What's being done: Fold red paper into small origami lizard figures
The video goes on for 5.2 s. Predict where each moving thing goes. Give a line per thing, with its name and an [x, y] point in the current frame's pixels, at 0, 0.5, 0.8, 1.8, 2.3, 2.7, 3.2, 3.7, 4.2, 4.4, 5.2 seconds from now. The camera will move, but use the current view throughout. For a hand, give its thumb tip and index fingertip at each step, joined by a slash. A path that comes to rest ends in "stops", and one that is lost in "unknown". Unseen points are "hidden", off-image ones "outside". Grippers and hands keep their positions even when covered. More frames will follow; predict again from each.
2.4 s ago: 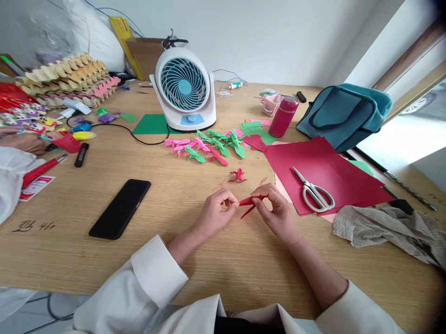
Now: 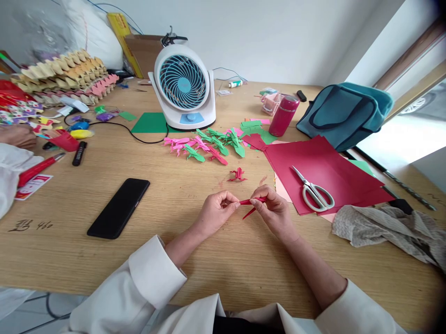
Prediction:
partly folded red paper: [251, 203] [252, 201] [252, 203] [250, 208] [241, 203] [241, 202] [239, 208] [239, 212] [238, 213] [237, 209] [235, 210]
right hand: [251, 200]/[254, 203] [254, 196]/[256, 199] [253, 198]/[255, 201] [246, 208]/[246, 203] [244, 204]/[246, 208] [239, 209]/[245, 218] [237, 213]/[249, 223] [240, 207]/[245, 221] [240, 208]/[247, 223] [237, 212]/[250, 226] [235, 218]/[246, 228]

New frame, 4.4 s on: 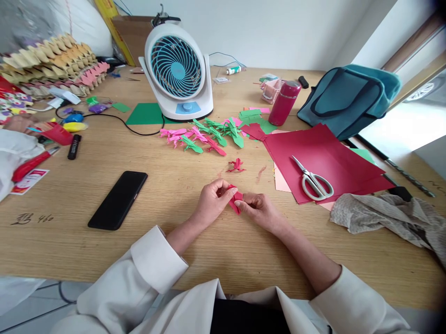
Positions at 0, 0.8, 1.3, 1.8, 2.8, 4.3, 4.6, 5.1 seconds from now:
partly folded red paper: [236, 199] [233, 201] [237, 190] [237, 188] [235, 191] [232, 203] stops
left hand: [237, 189]/[230, 197] [240, 193]/[235, 198] [238, 189]/[235, 194] [236, 186]/[235, 193] [233, 185]/[227, 197] [232, 170]/[234, 170] [233, 169]/[237, 171] [231, 174]/[237, 174]
right hand: [236, 202]/[249, 215] [233, 208]/[244, 218] [235, 200]/[244, 211] [235, 199]/[243, 213] [234, 203]/[253, 213] [244, 170]/[233, 165] [244, 172]/[233, 169] [245, 173]/[234, 171]

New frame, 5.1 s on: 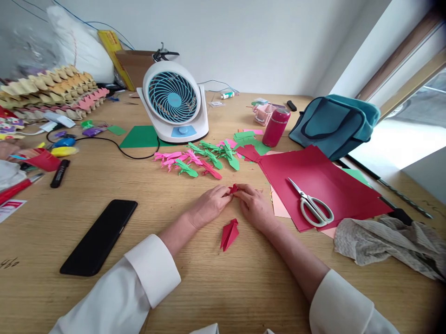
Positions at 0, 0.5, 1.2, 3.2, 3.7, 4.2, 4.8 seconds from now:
left hand: [228, 200]/[234, 199] [227, 204]/[234, 199] [213, 191]/[212, 201] unknown
right hand: [242, 199]/[231, 196] [252, 204]/[242, 200] [256, 215]/[248, 214] [240, 239]/[229, 229] [235, 236]/[226, 225] [229, 241]/[222, 236] [237, 241]/[229, 232]

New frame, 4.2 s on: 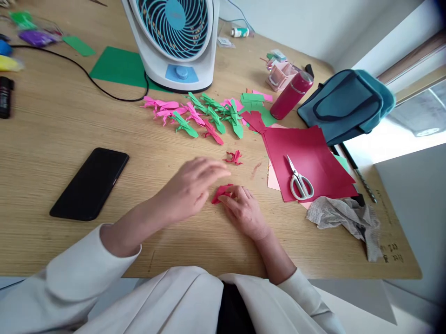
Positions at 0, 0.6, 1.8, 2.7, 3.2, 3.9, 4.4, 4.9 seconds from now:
partly folded red paper: [222, 193] [227, 198] [231, 207] [232, 207] [233, 204] [233, 204] [233, 205] [232, 209]
right hand: [226, 203]/[219, 199] [233, 204]/[228, 197] [238, 209]/[231, 206] [239, 202]/[237, 193] [240, 199]/[237, 191] [246, 217]/[236, 203] stops

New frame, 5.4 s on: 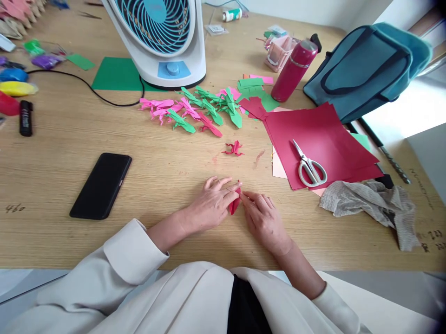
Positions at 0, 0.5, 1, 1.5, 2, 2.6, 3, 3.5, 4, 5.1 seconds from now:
left hand: [225, 205]/[241, 195] [225, 201]/[233, 198] [231, 193]/[232, 195] [231, 192]/[232, 194] [220, 202]/[234, 195] [217, 202]/[236, 194] [222, 209]/[237, 194] [223, 209]/[239, 194] [225, 221]/[240, 196] unknown

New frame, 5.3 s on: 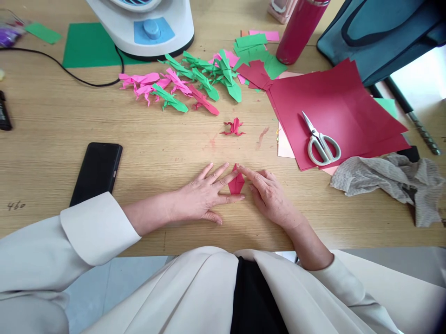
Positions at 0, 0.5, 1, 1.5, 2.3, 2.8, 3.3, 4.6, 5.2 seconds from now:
partly folded red paper: [236, 183] [236, 185] [236, 187] [237, 185] [243, 187] [247, 176] [233, 164] [235, 159] [235, 166]
left hand: [222, 222]/[244, 198] [222, 224]/[244, 200] [221, 228]/[245, 203] [225, 193]/[236, 189] [237, 184]/[236, 180] [243, 169]/[239, 166] [237, 159]/[232, 162] [229, 161]/[230, 162] [235, 162]/[232, 166]
right hand: [253, 188]/[240, 167] [249, 189]/[238, 168] [247, 190]/[234, 171] [251, 187]/[237, 167] [247, 185]/[243, 180] [252, 170]/[251, 162] [233, 161]/[236, 166] [244, 164]/[241, 151] [240, 163]/[242, 171]

